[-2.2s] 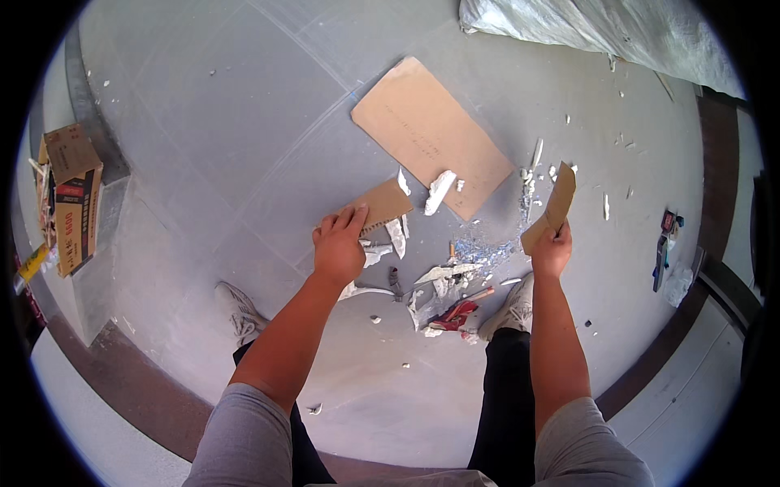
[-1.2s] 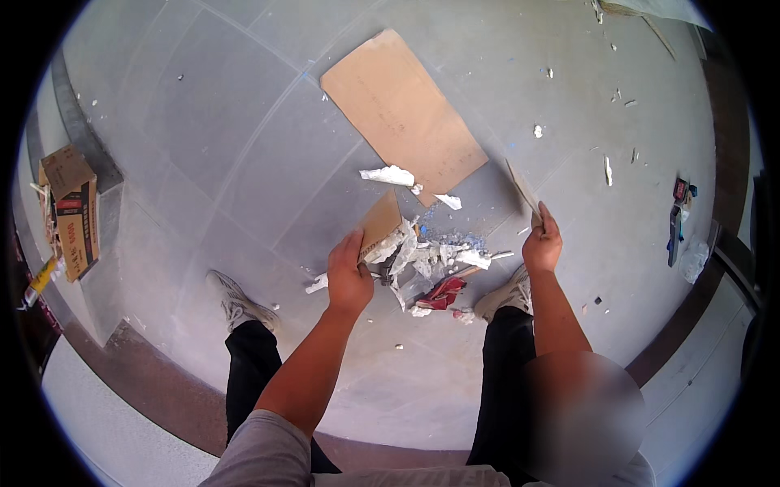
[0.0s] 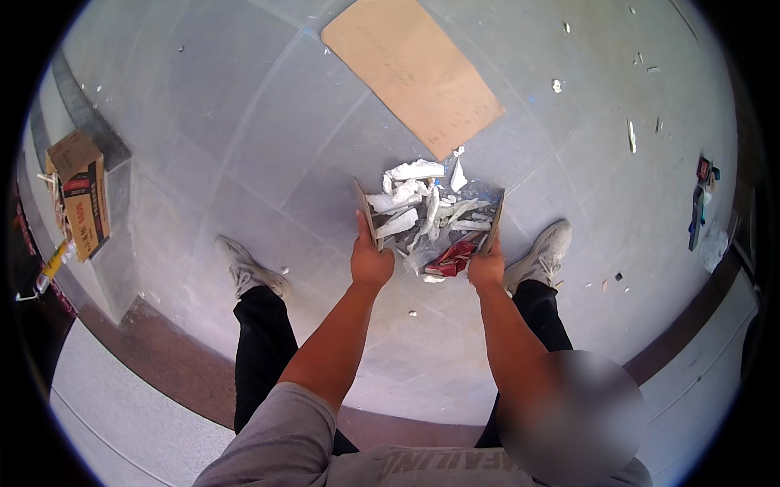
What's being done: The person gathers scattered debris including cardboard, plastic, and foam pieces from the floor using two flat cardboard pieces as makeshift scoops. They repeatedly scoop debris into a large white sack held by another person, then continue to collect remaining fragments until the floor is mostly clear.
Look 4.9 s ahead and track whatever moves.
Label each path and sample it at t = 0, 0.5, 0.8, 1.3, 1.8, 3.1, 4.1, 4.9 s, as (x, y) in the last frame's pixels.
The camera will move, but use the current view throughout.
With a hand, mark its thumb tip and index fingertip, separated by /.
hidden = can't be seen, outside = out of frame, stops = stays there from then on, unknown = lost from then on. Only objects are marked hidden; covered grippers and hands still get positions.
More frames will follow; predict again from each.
narrow cardboard piece: (366, 215) (434, 192) (435, 205) (581, 401) hidden (377, 460) (403, 237) (413, 232)
wide creased cardboard piece: (495, 220) (458, 196) (459, 216) (594, 362) hidden hidden (420, 202) (441, 189)
bunch of white foam scraps: (420, 209) (448, 187) (447, 208) (566, 317) hidden hidden hidden hidden
crumpled red wrapper with scraps: (450, 258) (418, 273) (418, 273) (418, 273) (418, 273) (418, 273) (409, 220) (428, 212)
left hand: (381, 249)/(358, 209) (436, 230)/(424, 181) (435, 247)/(429, 196) outside/(505, 379) unknown
right hand: (479, 255)/(498, 227) (446, 234)/(456, 201) (445, 254)/(444, 228) (458, 449)/(481, 389) unknown

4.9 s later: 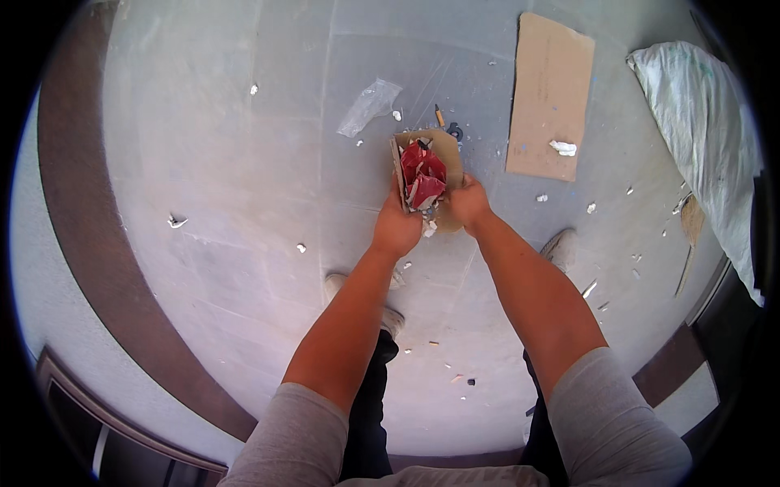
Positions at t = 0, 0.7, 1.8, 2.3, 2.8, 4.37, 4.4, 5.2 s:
narrow cardboard piece: (399, 174) (381, 336) hidden (348, 90) (430, 172) (401, 213) (402, 214) (378, 201)
wide creased cardboard piece: (446, 173) (637, 294) hidden (529, 234) (547, 202) (561, 190) (557, 204) (599, 311)
crumpled red wrapper with scraps: (423, 175) (667, 281) hidden hidden hidden hidden hidden hidden
pile of small foam strips and grit: hidden hidden hidden (440, 177) (445, 201) (454, 245) stops
orange stick with white foam tip: hidden (513, 197) (526, 149) stops
left hand: (414, 209)/(399, 170) (410, 440)/(427, 365) unknown
right hand: (444, 191)/(441, 179) (638, 328)/(641, 276) unknown

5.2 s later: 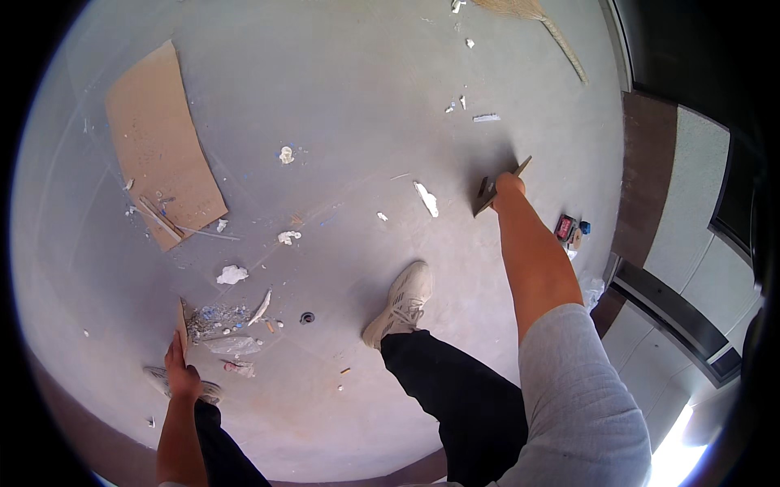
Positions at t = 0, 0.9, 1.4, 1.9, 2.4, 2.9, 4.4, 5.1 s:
narrow cardboard piece: (183, 329) (187, 334) (191, 335) (194, 328) (197, 323) (197, 324) (198, 323) (203, 275)
wide creased cardboard piece: (497, 186) outside (406, 87) (442, 38) (320, 235) (300, 150) (360, 259) (262, 252)
pile of small foam strips and grit: (223, 321) (223, 321) (223, 321) (223, 321) (223, 321) (223, 321) (223, 321) (247, 324)
left hand: (185, 369)/(176, 330) (200, 374)/(184, 338) (204, 375)/(186, 336) (209, 365)/(190, 330) (210, 360)/(191, 328) (207, 360)/(191, 327) (213, 359)/(193, 326) (206, 323)/(191, 284)
right hand: (505, 179)/(502, 179) (466, 11)/outside (445, 116)/(419, 89) (460, 67)/(455, 38) (350, 253)/(319, 235) (319, 185)/(309, 147) (367, 295)/(372, 265) (288, 288)/(281, 258)

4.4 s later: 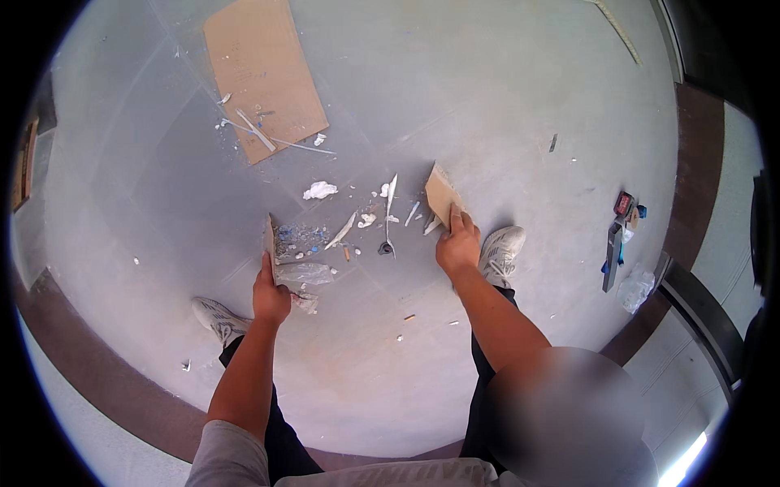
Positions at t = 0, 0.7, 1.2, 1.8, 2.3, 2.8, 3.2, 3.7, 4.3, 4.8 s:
narrow cardboard piece: (269, 247) (288, 193) (270, 308) (290, 258) (289, 245) (344, 252) (360, 254) (340, 291) hidden hidden
wide creased cardboard piece: (444, 198) (353, 175) (349, 184) (438, 248) (410, 271) (408, 271) (388, 261) (366, 241) hidden hidden
pile of small foam strips and grit: (335, 239) (325, 245) (332, 249) (325, 264) (326, 266) (365, 271) (374, 266) (357, 274) hidden hidden
left hand: (278, 286)/(263, 250) (281, 243)/(273, 203) (295, 326)/(279, 309) (296, 293)/(281, 261) (293, 278)/(280, 246) (335, 293)/(330, 256) (354, 292)/(349, 256) (328, 342)/(319, 294) unknown
right hand: (447, 234)/(454, 205) (375, 212)/(372, 182) (370, 209)/(359, 183) (446, 259)/(445, 249) (412, 278)/(420, 270) (408, 278)/(417, 271) (374, 275)/(380, 266) (352, 286)/(341, 272) unknown

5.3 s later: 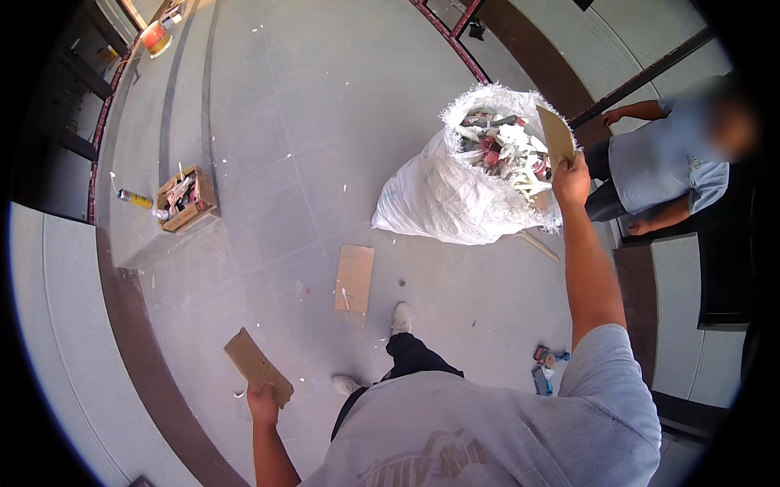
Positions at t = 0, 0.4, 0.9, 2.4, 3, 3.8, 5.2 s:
narrow cardboard piece: (258, 366) (273, 393) (236, 387) (271, 306) (273, 310) (278, 282) (245, 261)
wide creased cardboard piece: (557, 140) (436, 286) (262, 370) (282, 321) (285, 327) (282, 287) (251, 260)
large cardboard sheet: (353, 279) (353, 279) (353, 279) (353, 279) (366, 290) (287, 298) (252, 278)
left hand: (270, 386)/(266, 370) (277, 405)/(274, 395) (242, 394)/(253, 384) (275, 330)/(276, 325) (277, 335)/(278, 331) (275, 293)/(276, 290) (237, 267)/(245, 263)
right hand: (564, 159)/(570, 155) (441, 295)/(443, 291) (260, 367)/(267, 360) (350, 324)/(355, 328) (367, 309)/(372, 311) (333, 305)/(338, 311) (383, 334)/(387, 341)

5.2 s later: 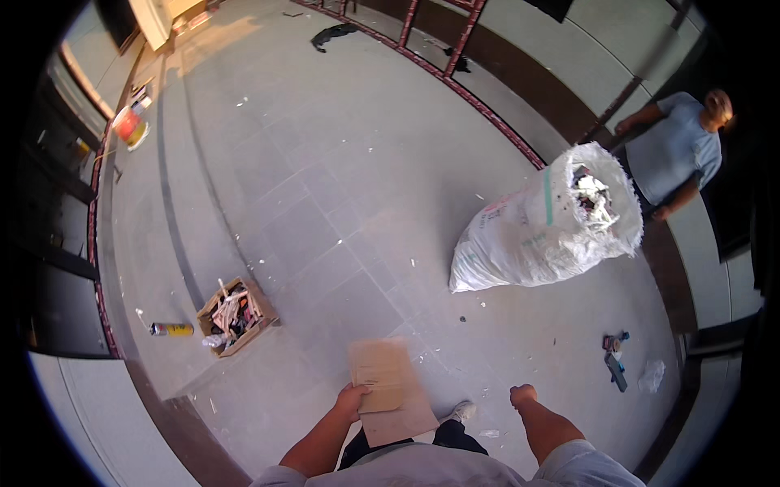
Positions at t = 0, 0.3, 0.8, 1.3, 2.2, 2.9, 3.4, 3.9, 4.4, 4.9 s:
narrow cardboard piece: (372, 380) (437, 364) (649, 244) hidden hidden hidden hidden hidden hidden hidden
wide creased cardboard piece: (379, 376) (443, 365) (651, 247) hidden hidden hidden hidden hidden hidden hidden
large cardboard sheet: (394, 394) (454, 388) (643, 269) (609, 204) (584, 215) (584, 215) hidden hidden hidden hidden
orange stick with white foam tip: hidden (507, 420) hidden hidden outside (587, 464) (566, 451) (517, 447) hidden hidden
small black cap: (543, 433) (543, 433) (543, 433) (543, 433) (543, 433) (543, 433) (543, 433) (543, 433) (544, 429) (606, 405)
left hand: (368, 389)/(369, 381) (423, 375)/(425, 362) (631, 273)/(643, 243) (599, 224)/(612, 213) (621, 289)/(616, 288) (586, 320)/(584, 318) (607, 391)/(606, 387) (592, 383)/(593, 379) (593, 382)/(595, 375) (589, 386)/(580, 390)
right hand: (510, 390)/(514, 394) (504, 408)/(499, 410) (549, 469)/(546, 471) (501, 479)/(497, 478) (496, 485)/(492, 485) (584, 461)/(582, 465) (568, 448)/(565, 451) (521, 444)/(518, 446) (533, 427)/(533, 429) (592, 405)/(592, 407)

